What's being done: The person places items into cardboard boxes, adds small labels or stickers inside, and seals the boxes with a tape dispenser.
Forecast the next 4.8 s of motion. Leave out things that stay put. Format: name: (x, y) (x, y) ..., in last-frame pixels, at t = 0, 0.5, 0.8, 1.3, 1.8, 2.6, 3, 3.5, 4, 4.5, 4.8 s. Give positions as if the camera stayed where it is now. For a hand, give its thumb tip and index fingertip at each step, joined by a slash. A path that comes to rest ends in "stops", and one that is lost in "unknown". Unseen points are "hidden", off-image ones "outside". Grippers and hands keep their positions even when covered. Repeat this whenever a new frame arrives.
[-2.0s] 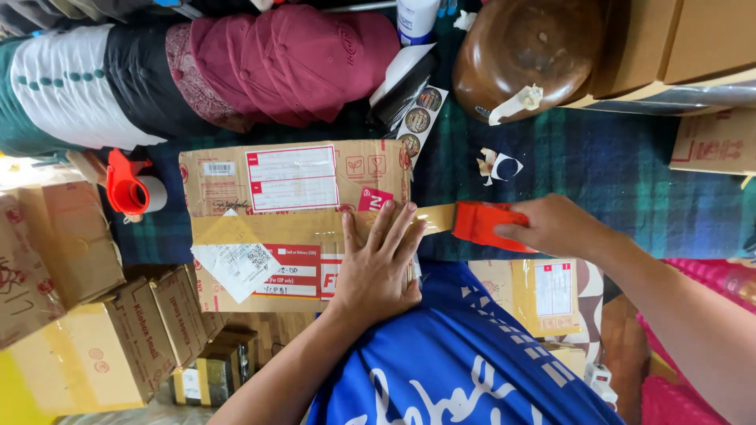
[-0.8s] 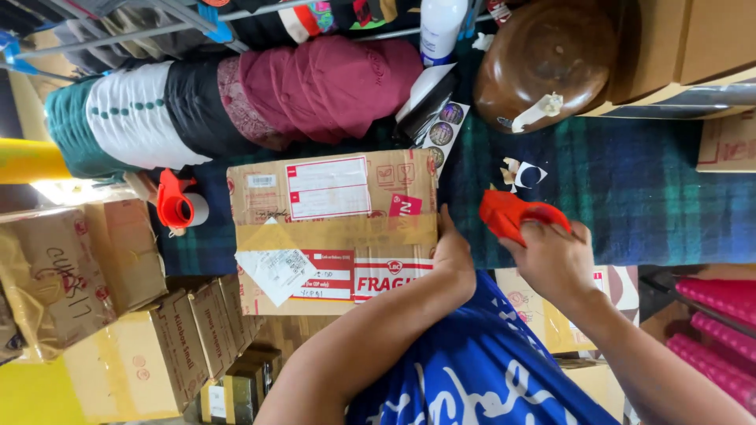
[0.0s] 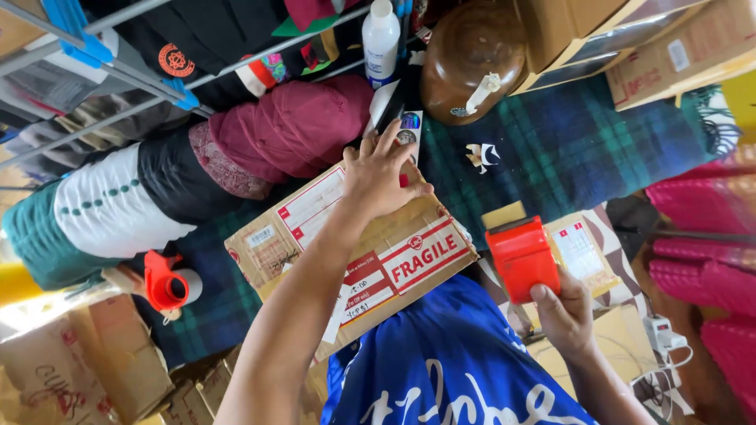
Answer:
cardboard box with red FRAGILE label: (352, 250) (351, 245) (351, 245) (351, 245) (357, 245) (351, 236) (354, 234) (358, 228) (365, 230) (356, 236) (350, 236)
red tape dispenser with brown tape: (522, 260) (470, 262) (483, 255) (517, 299) (505, 297) (502, 303) (503, 305) (506, 297) (550, 248) (533, 204) (533, 204)
left hand: (435, 185)/(415, 146) (446, 216)/(440, 229) (427, 157)/(427, 161) (397, 134)/(386, 125) (401, 144)/(389, 127) (444, 277)/(468, 232) (445, 278)/(476, 237) (443, 275)/(477, 239) (459, 284)/(474, 233) (464, 275)/(447, 218) (430, 229)/(436, 185)
right hand: (541, 289)/(527, 285) (481, 290)/(477, 274) (495, 281)/(493, 277) (529, 315)/(530, 315) (515, 310)/(528, 326) (509, 325)/(514, 329) (503, 322)/(520, 329) (487, 309)/(518, 323) (534, 262)/(553, 269) (489, 229)/(496, 208) (440, 243)/(449, 209)

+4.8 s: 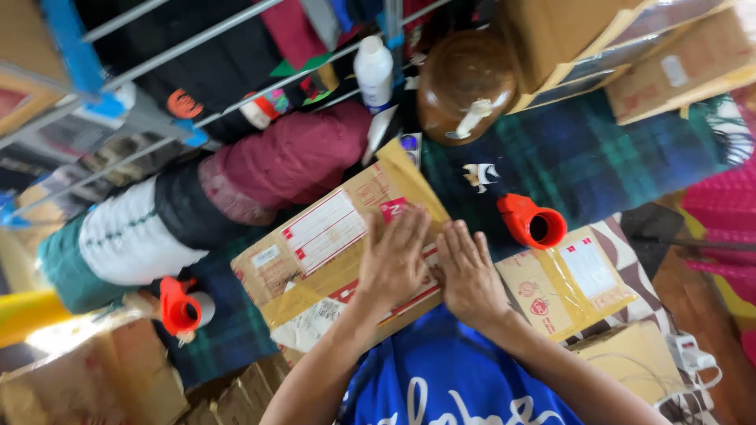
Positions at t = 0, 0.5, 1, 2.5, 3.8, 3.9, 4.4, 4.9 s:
cardboard box with red FRAGILE label: (352, 257) (342, 270) (342, 263) (369, 262) (370, 287) (369, 277) (366, 264) (364, 264)
left hand: (423, 253)/(427, 210) (411, 184)/(399, 170) (395, 162)/(390, 164) (319, 360)/(311, 357) (418, 211)/(411, 183) (423, 218)/(415, 178) (461, 263)/(451, 215) (462, 254)/(446, 198)
right hand: (433, 267)/(440, 234) (403, 244)/(414, 204) (439, 261)/(445, 233) (362, 198)/(384, 182) (361, 351)/(353, 346) (356, 346)/(346, 345) (494, 280)/(504, 269) (510, 228)/(532, 224)

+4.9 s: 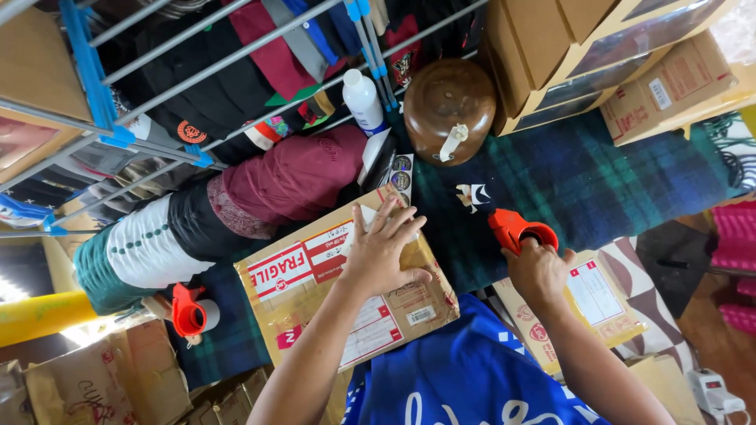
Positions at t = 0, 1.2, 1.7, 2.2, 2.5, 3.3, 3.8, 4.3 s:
red tape dispenser with brown tape: (522, 234) (460, 308) (488, 349) (482, 347) (480, 346) (486, 354) (500, 351) (527, 239)
left hand: (436, 278)/(424, 221) (389, 177)/(390, 178) (403, 189)/(396, 176) (403, 192)/(395, 176) (424, 239)/(412, 195) (433, 335)/(462, 289) (426, 329)/(463, 291) (440, 300)/(428, 247)
right hand: (502, 251)/(526, 248) (463, 324)/(481, 343) (494, 362)/(513, 389) (487, 356)/(505, 381) (485, 356)/(500, 378) (481, 365)/(506, 367) (486, 358)/(509, 365) (513, 260)/(532, 245)

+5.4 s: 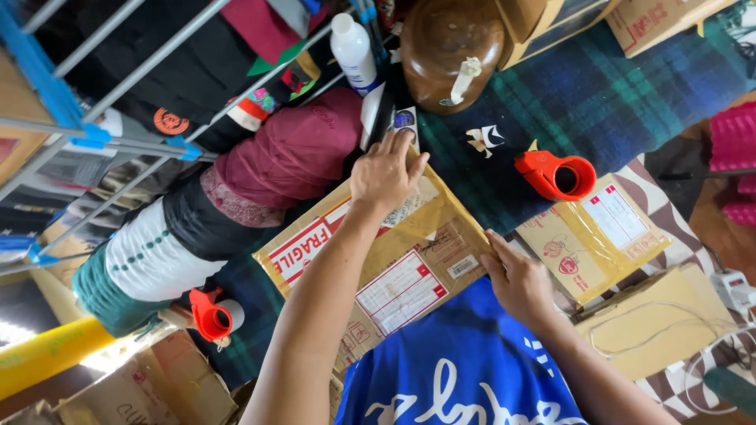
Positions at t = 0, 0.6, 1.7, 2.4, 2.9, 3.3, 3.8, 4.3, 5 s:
cardboard box with red FRAGILE label: (376, 254) (379, 253) (375, 258) (369, 272) (380, 255) (378, 257) (381, 251) (366, 258) (359, 260)
red tape dispenser with brown tape: (556, 176) (556, 176) (556, 176) (556, 176) (556, 176) (544, 177) (512, 147) (314, 293) (292, 312)
left hand: (429, 158)/(411, 133) (292, 265)/(249, 259) (267, 375)/(306, 377) (272, 352)/(217, 329) (325, 300)/(270, 292) (305, 303)/(275, 291) (293, 301)/(275, 284) (260, 317)/(273, 305) (246, 326)/(265, 318)
right hand: (484, 259)/(489, 234) (376, 184)/(389, 135) (483, 228)/(458, 201) (434, 222)/(442, 210) (423, 205)/(453, 196) (532, 196)/(571, 200) (525, 174)/(530, 160) (324, 314)/(321, 295) (298, 326)/(302, 315)

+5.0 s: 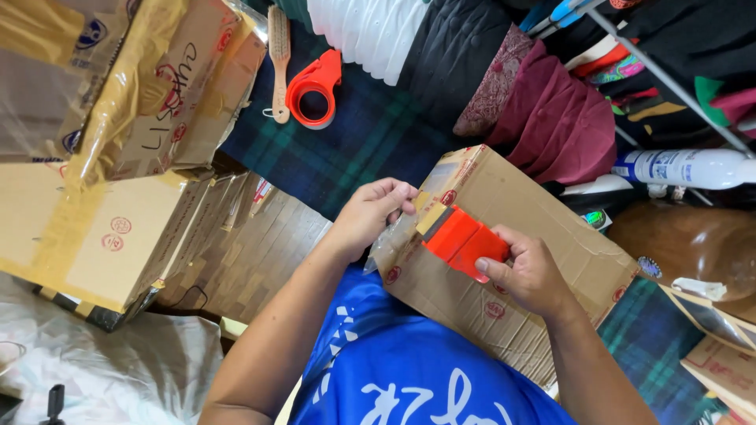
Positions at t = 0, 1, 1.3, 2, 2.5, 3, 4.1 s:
cardboard box with red FRAGILE label: (502, 260) (512, 267) (512, 267) (512, 267) (516, 270) (510, 268) (485, 260)
red tape dispenser with brown tape: (465, 242) (671, 382) (672, 376) (646, 360) (646, 361) (642, 352) (630, 348)
left hand: (406, 184)/(417, 199) (413, 163)/(406, 177) (432, 179)/(426, 191) (431, 198)/(427, 206) (468, 227)/(437, 189) (566, 338)/(545, 266) (562, 380)/(613, 324)
right hand: (468, 265)/(473, 258) (677, 390)/(668, 391) (670, 380)/(666, 386) (645, 367)/(648, 372) (641, 370)/(638, 369) (633, 361)/(632, 360) (616, 354)/(614, 351)

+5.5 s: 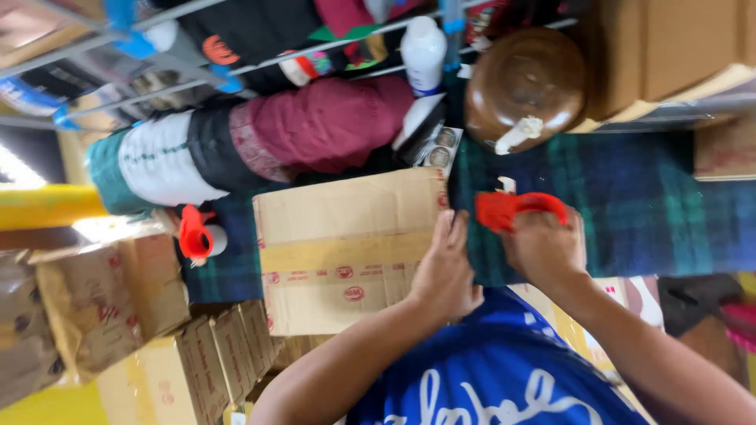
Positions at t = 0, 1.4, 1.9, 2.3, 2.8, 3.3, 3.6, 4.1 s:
cardboard box with red FRAGILE label: (352, 251) (375, 262) (360, 246) (348, 244) (363, 248) (347, 259) (297, 259) (303, 257)
red tape dispenser with brown tape: (517, 211) (552, 225) stops
left hand: (480, 290)/(460, 251) (233, 247)/(232, 209) (216, 293)/(208, 248) (207, 254)/(208, 212) (227, 326)/(230, 304) (254, 325)/(237, 276) (224, 322)/(204, 278) (233, 311)/(212, 275)
right hand: (510, 233)/(522, 231) (429, 239)/(434, 218) (430, 291)/(437, 263) (400, 258)/(419, 235) (454, 331)/(452, 323) (409, 325)/(438, 285) (363, 312)/(390, 271) (406, 212)/(404, 209)

